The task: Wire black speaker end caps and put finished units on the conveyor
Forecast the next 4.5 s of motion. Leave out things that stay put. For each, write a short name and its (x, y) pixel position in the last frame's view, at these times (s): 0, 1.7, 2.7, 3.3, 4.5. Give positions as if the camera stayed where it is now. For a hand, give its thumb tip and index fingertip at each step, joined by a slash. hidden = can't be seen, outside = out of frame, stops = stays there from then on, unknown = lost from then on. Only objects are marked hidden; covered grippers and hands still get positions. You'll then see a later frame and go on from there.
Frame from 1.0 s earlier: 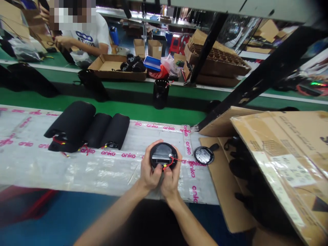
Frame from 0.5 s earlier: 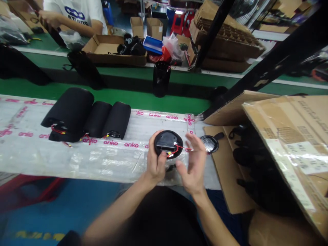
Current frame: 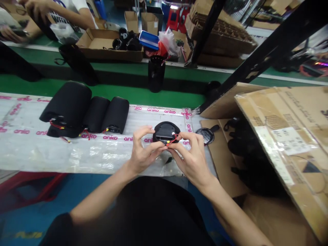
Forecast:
black cylindrical speaker: (167, 135) (166, 137) (166, 139) (169, 142) (173, 139)
left hand: (165, 146)/(162, 140) (168, 123)/(166, 130) unknown
right hand: (171, 146)/(169, 146) (178, 130)/(180, 140) (180, 133)/(179, 144) (169, 125)/(170, 137) (208, 135)/(198, 127)

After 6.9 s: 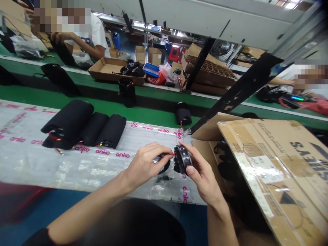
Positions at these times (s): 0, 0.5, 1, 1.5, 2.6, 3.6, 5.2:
black cylindrical speaker: (162, 164) (158, 163) (157, 163) (155, 163) (156, 161) (160, 160) (160, 161)
black end cap with strap: (182, 159) (178, 162) (174, 164) (165, 165) (156, 159) (161, 157) (160, 159)
left hand: (171, 155)/(173, 156) (169, 157)/(169, 157) (167, 156)/(167, 155) (165, 159)/(165, 157) (150, 152)/(155, 146) (150, 151)/(158, 147) (153, 146)/(164, 148)
right hand: (185, 166)/(180, 143) (187, 160)/(176, 149) (169, 180)/(174, 145) (166, 184)/(171, 141) (176, 155)/(172, 143) (171, 156)/(169, 155) (163, 174)/(167, 148)

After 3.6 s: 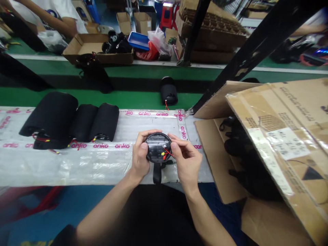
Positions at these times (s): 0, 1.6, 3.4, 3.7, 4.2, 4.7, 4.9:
black cylindrical speaker: (158, 149) (155, 152) (118, 71) stops
black cylindrical speaker: (169, 91) (169, 91) (169, 91) (169, 91) (157, 139) stops
black end cap with strap: (158, 146) (158, 148) (118, 59) stops
left hand: (144, 141)/(154, 135) (147, 136)/(162, 135) (140, 77)/(128, 81) (150, 152)/(159, 112) (163, 156)/(152, 125) (161, 146)/(154, 127) (159, 147)/(154, 126)
right hand: (170, 143)/(169, 142) (164, 162)/(165, 134) (177, 161)/(183, 129) (218, 149)/(227, 139) (189, 152)/(190, 138) (163, 143)/(166, 130) (161, 145)/(166, 131)

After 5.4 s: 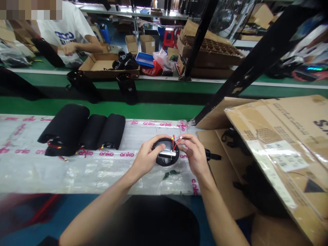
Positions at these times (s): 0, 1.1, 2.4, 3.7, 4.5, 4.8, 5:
black cylindrical speaker: (166, 152) (164, 156) (164, 152) (167, 152) (171, 155) stops
black end cap with strap: (208, 155) (208, 155) (208, 155) (196, 154) (188, 154) (193, 149) (198, 146)
left hand: (166, 145)/(172, 140) (161, 144)/(154, 146) unknown
right hand: (184, 141)/(179, 137) (170, 146)/(173, 146) (173, 139)/(173, 145) (196, 161)/(196, 144) (186, 156)/(185, 143) (197, 150)/(189, 138) (213, 146)/(195, 131)

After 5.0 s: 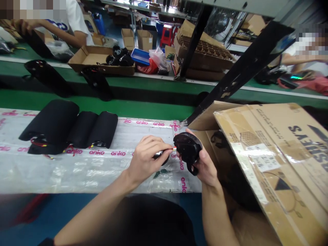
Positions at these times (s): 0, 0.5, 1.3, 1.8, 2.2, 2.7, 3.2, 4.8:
black end cap with strap: (188, 147) (183, 148) (179, 146) (177, 150) (173, 154) (156, 154) stops
left hand: (172, 149)/(173, 150) (170, 145)/(171, 146) (166, 146)/(169, 145) (164, 147)/(168, 147) (162, 148)/(164, 148) (150, 147)/(158, 139) (144, 152)/(147, 146) (154, 169)/(156, 137)
right hand: (200, 147)/(186, 132) (188, 157)/(184, 134) (182, 150)/(180, 133) (180, 158)/(179, 134) (171, 167)/(174, 133) (154, 167)/(165, 132) (168, 153)/(168, 147) (178, 137)/(170, 134)

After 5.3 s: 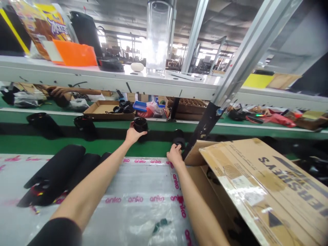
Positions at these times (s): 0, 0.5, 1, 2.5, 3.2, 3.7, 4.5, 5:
black cylindrical speaker: (140, 128) (133, 137) stops
black cylindrical speaker: (178, 139) (175, 140) (163, 223) (165, 197) (171, 209) (170, 206) (161, 199) (162, 199)
black end cap with strap: (140, 123) (132, 129) stops
black end cap with strap: hidden hidden hidden hidden hidden (206, 173) (181, 192) (188, 203)
left hand: (147, 132)/(137, 123) (137, 129)/(130, 119) (168, 218)/(167, 173) (156, 182)/(158, 192) (159, 184)/(156, 188) (166, 196)/(164, 197) (172, 193)/(171, 192) (176, 194)/(175, 198)
right hand: (167, 147)/(171, 144) (167, 141)/(170, 138) (169, 178)/(166, 172) (164, 208)/(169, 184) (193, 185)/(192, 175) (197, 174)/(195, 174) (179, 197)/(178, 179) (188, 225)/(186, 184)

